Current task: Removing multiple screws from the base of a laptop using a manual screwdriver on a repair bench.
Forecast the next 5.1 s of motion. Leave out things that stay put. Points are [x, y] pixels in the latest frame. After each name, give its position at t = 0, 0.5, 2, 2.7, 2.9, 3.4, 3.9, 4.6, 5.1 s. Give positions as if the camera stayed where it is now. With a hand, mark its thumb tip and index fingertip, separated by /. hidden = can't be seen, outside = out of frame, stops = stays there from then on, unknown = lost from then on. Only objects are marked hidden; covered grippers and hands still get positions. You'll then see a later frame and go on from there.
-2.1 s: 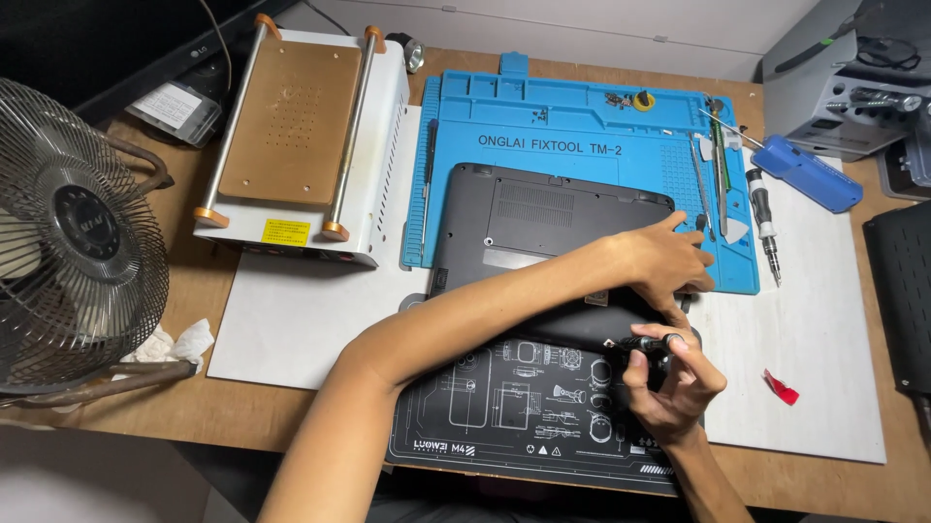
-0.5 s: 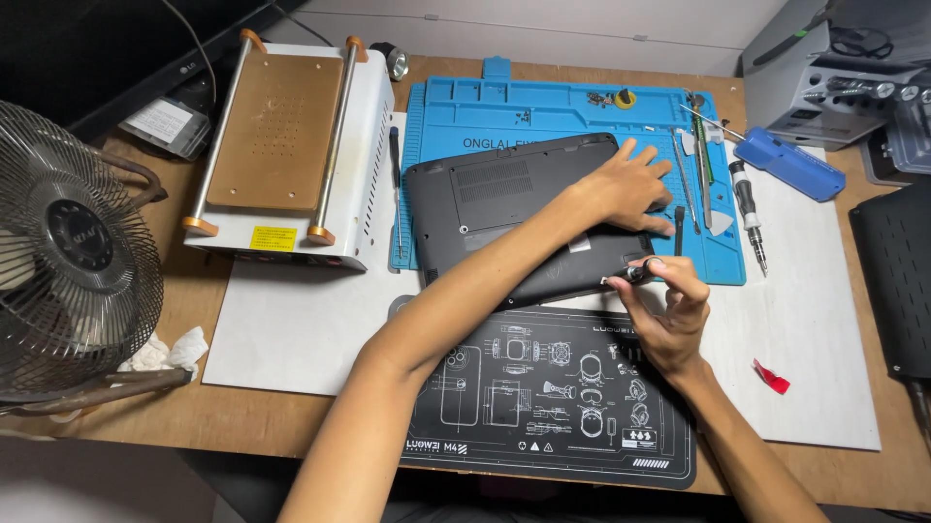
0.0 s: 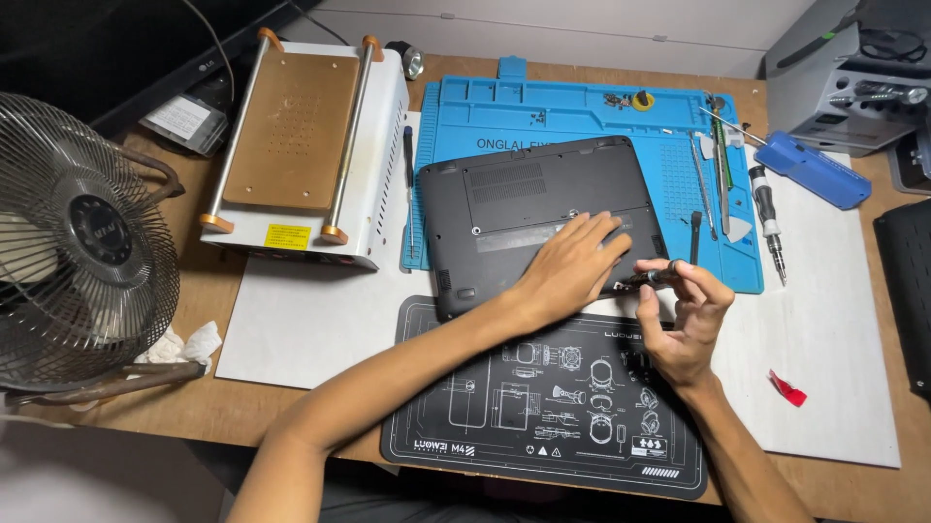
black precision screwdriver: [650, 278] [650, 278] [645, 276] [647, 276] [647, 274] [656, 280] [659, 284] [696, 272] [713, 259]
left hand: [614, 264]/[632, 239] [611, 292]/[617, 263] [614, 292]/[615, 267] [613, 291]/[617, 267] [613, 292]/[617, 269] [616, 295]/[617, 276] [614, 295]/[612, 288] [612, 293]/[605, 289] [610, 294]/[604, 290]
right hand: [637, 287]/[679, 267] [634, 282]/[681, 263] [634, 285]/[679, 264] [640, 285]/[682, 264] [640, 286]/[681, 264] [646, 289]/[699, 272] [644, 293]/[702, 279] [681, 280]/[734, 272] [703, 270]/[746, 250]

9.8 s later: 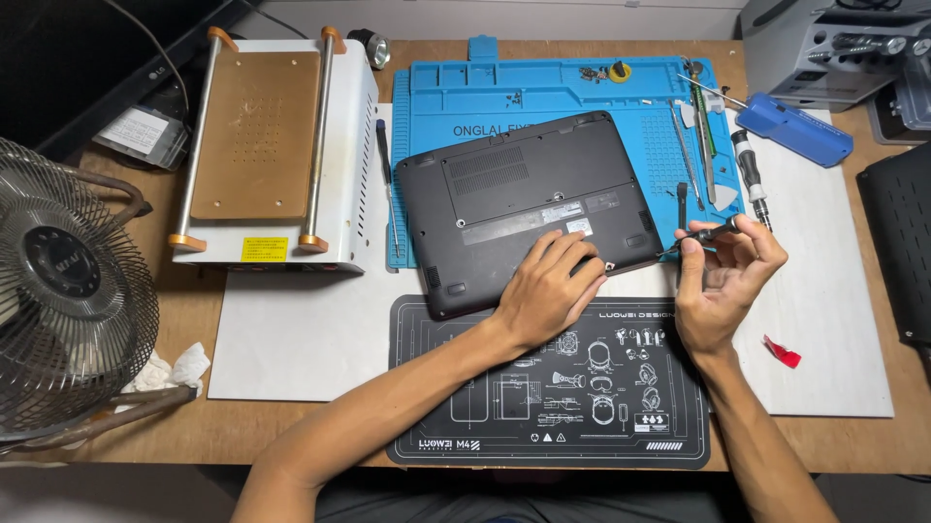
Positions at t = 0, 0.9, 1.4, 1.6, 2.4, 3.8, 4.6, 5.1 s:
right hand: [693, 241]/[739, 223] [669, 248]/[723, 236] [685, 246]/[722, 227] [678, 247]/[722, 229] [692, 250]/[728, 227] stops

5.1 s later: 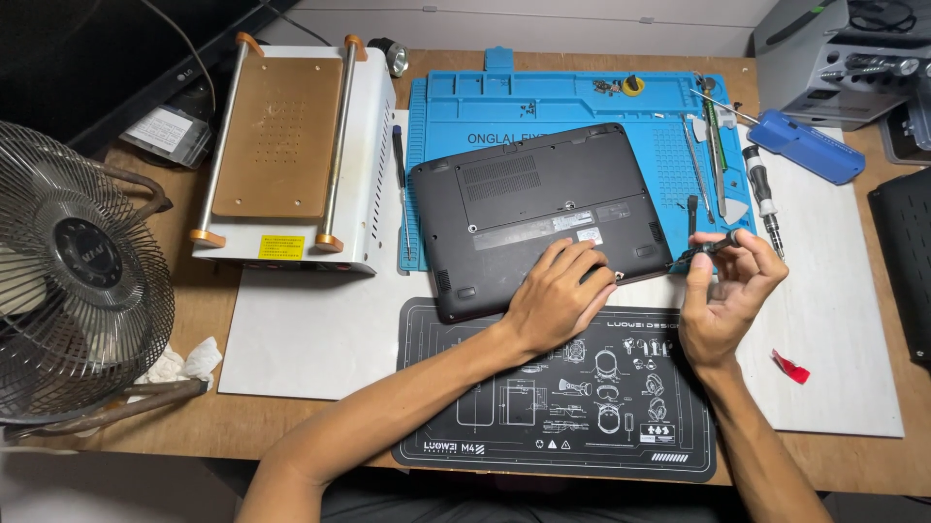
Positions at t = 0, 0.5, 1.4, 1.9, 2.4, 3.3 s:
right hand: [701, 258]/[737, 240] [692, 259]/[737, 240] [696, 259]/[738, 241] [701, 260]/[740, 238] [698, 259]/[736, 237] [693, 261]/[715, 240]

